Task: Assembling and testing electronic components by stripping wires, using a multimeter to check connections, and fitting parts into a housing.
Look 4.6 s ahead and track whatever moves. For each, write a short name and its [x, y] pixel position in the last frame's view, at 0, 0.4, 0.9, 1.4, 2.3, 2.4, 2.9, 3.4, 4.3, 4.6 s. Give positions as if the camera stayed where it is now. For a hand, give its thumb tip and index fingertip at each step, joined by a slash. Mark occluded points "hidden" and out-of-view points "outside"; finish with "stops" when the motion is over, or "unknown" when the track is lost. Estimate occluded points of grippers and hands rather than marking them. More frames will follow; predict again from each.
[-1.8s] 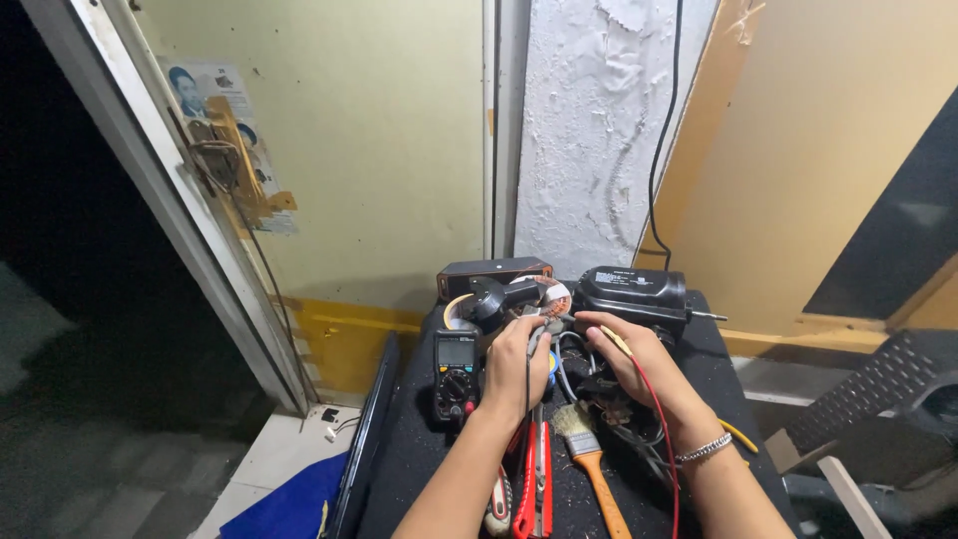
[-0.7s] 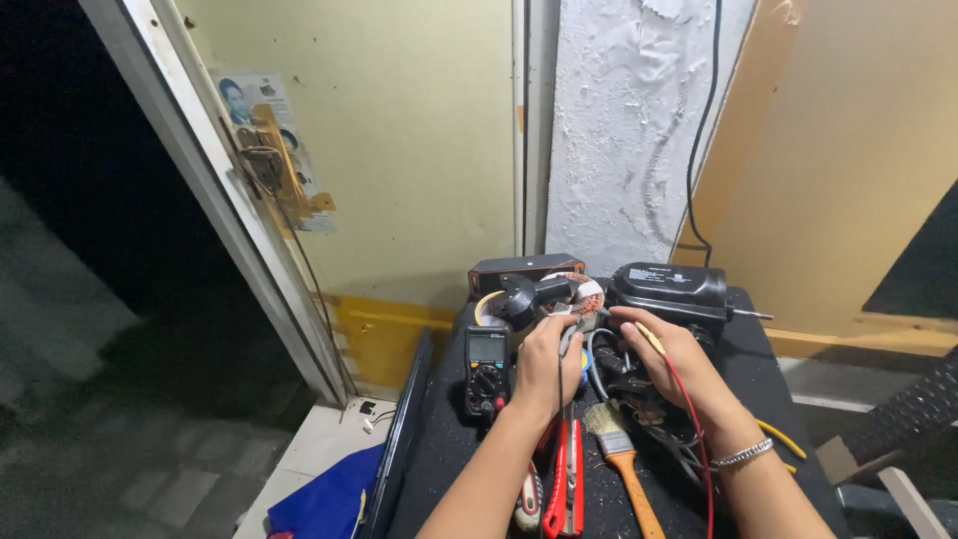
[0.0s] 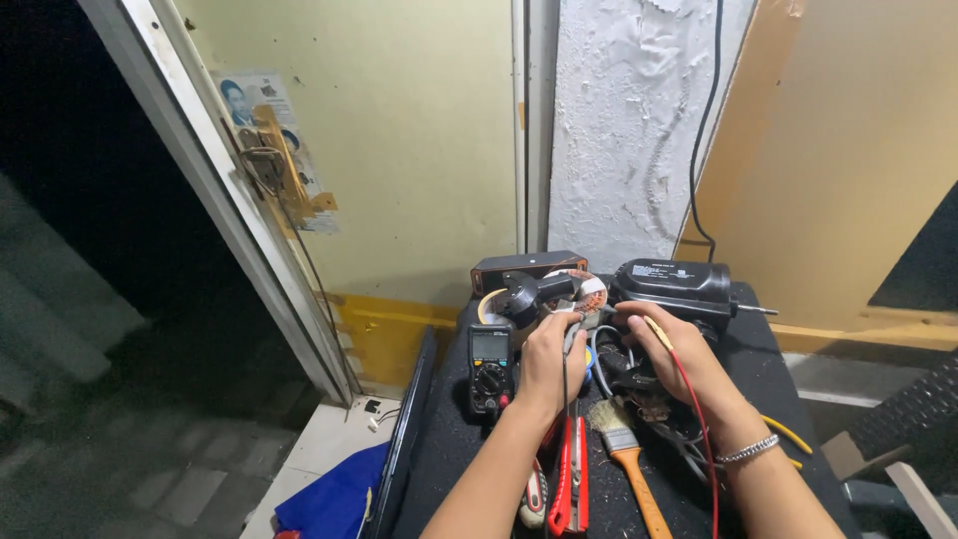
red multimeter probe: [645, 319] [643, 320] [644, 321] [644, 322] [826, 314] [868, 332] [779, 322] [787, 322] stops
right hand: [634, 319]/[616, 305] [634, 321]/[614, 307] [635, 321]/[615, 306] [636, 322]/[615, 308] [835, 285]/[820, 294] [885, 305]/[849, 308] [778, 306]/[760, 328] [778, 302]/[762, 331] [773, 314]/[765, 327] [783, 301]/[790, 344]

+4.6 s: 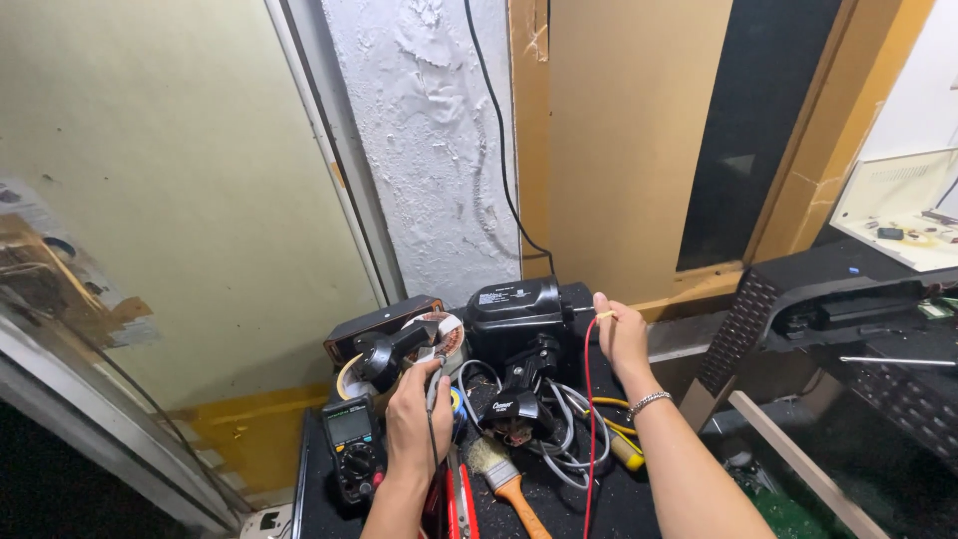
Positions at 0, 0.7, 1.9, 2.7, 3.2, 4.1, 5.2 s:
red multimeter probe: [609, 313] [610, 318] [608, 317] [610, 317] [623, 315] [627, 321] [615, 321]
right hand: [599, 295]/[615, 331] [597, 304]/[595, 328] [600, 296]/[602, 332] [601, 298]/[614, 332] [611, 309]/[603, 302] [616, 297]/[602, 313] [602, 300]/[597, 323]

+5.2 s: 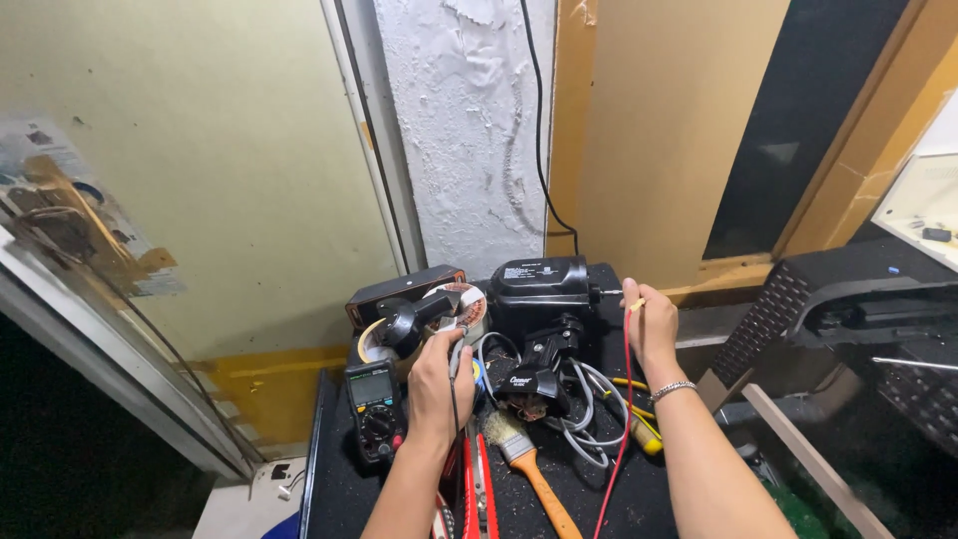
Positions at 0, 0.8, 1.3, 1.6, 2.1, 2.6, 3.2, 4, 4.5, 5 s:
red multimeter probe: [639, 302] [674, 300] [656, 301] [653, 300] [650, 299] [650, 300] [626, 338] outside outside outside
gray multimeter probe with black lead: [455, 358] [456, 357] [456, 356] [455, 356] [455, 356] [453, 354] [450, 355] [322, 533] [376, 504] [380, 517]
left hand: [466, 350]/[464, 333] [464, 348]/[463, 332] [466, 347]/[464, 332] [464, 347]/[463, 332] [464, 348]/[461, 334] [462, 344]/[461, 330] [456, 343]/[462, 325] [313, 517]/[324, 480] [357, 504]/[361, 480] [360, 518]/[359, 496]
right hand: [629, 280]/[621, 304] [701, 275]/[648, 287] [659, 273]/[628, 294] [657, 273]/[626, 292] [655, 273]/[625, 292] [656, 273]/[627, 292] [608, 325]/[611, 303] outside [476, 518]/[469, 473] [645, 497]/[615, 494]

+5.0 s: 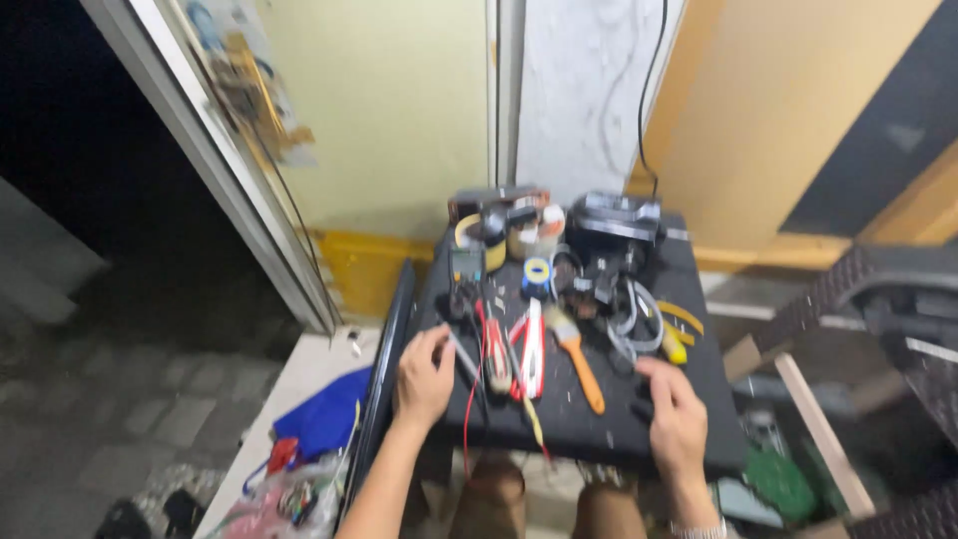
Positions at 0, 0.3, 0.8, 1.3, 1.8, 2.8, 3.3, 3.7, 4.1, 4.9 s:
black fan motor with switch housing: [611, 244] [611, 244] [611, 244] [611, 244] [611, 244] [614, 232] [610, 212] [621, 201] [628, 200] [633, 198]
left hand: [449, 344]/[450, 330] [446, 340]/[449, 333] [451, 343]/[454, 336] [450, 347]/[452, 333] [454, 347]/[455, 337] [452, 346]/[454, 339] [438, 326]/[436, 311] [621, 196]/[596, 154] [629, 197]/[607, 154] [625, 197]/[619, 170]
right hand: [659, 374]/[637, 370] [656, 372]/[631, 392] [649, 375]/[633, 385] [640, 378]/[631, 379] [626, 381]/[623, 372] [641, 240]/[630, 230] [651, 158]/[636, 175] [656, 137]/[638, 171] [653, 136]/[643, 144] [638, 162]/[634, 147]

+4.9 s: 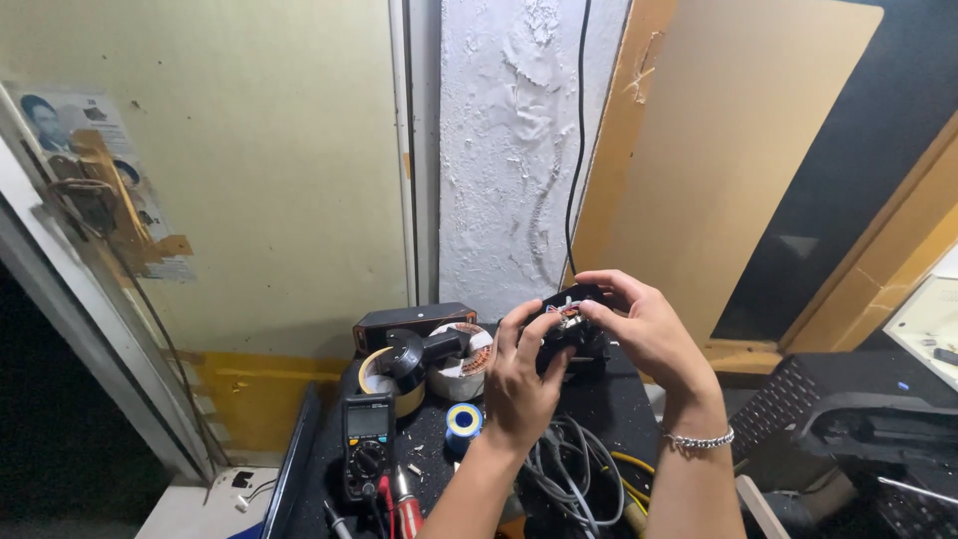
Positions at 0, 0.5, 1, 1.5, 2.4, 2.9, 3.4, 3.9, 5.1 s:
right hand: [578, 305]/[570, 283] [593, 313]/[572, 283] [586, 312]/[575, 279] [588, 316]/[578, 319] [589, 314]/[591, 330] [580, 317]/[590, 309] [587, 322]/[576, 321] [587, 329]/[580, 324] [580, 326]/[573, 293]

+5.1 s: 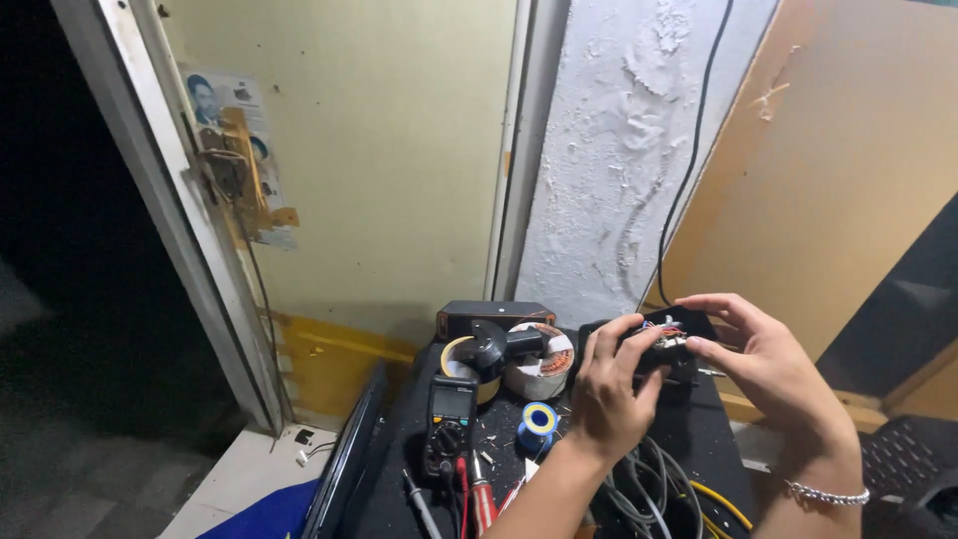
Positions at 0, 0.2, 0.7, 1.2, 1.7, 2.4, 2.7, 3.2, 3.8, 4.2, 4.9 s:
black fan motor with switch housing: [659, 349] [656, 348] [651, 347] [624, 360] [649, 357] [659, 353] [656, 360] [651, 374] [648, 375] [644, 376] [643, 361]
black plastic housing cover with tube: [498, 347] [498, 347] [503, 343] [521, 271] [719, 305] [729, 295] [716, 311] [680, 327] [672, 334] [663, 340] [669, 326]
left hand: [657, 365]/[660, 328] [662, 364]/[662, 326] [618, 354]/[608, 311] [659, 367]/[616, 328] [665, 367]/[629, 315] [667, 370]/[631, 315] [670, 369]/[632, 315] [672, 369]/[634, 319] [674, 375]/[617, 308] [671, 372]/[627, 313] [671, 368]/[632, 313]
right hand: [684, 342]/[677, 308] [712, 313]/[724, 279] [530, 355]/[521, 328] [534, 297]/[541, 263] [735, 294]/[779, 283] [759, 316]/[795, 282] [744, 329]/[772, 269] [711, 336]/[696, 290] [701, 350]/[674, 302] [685, 347]/[663, 312] [677, 344]/[677, 279]

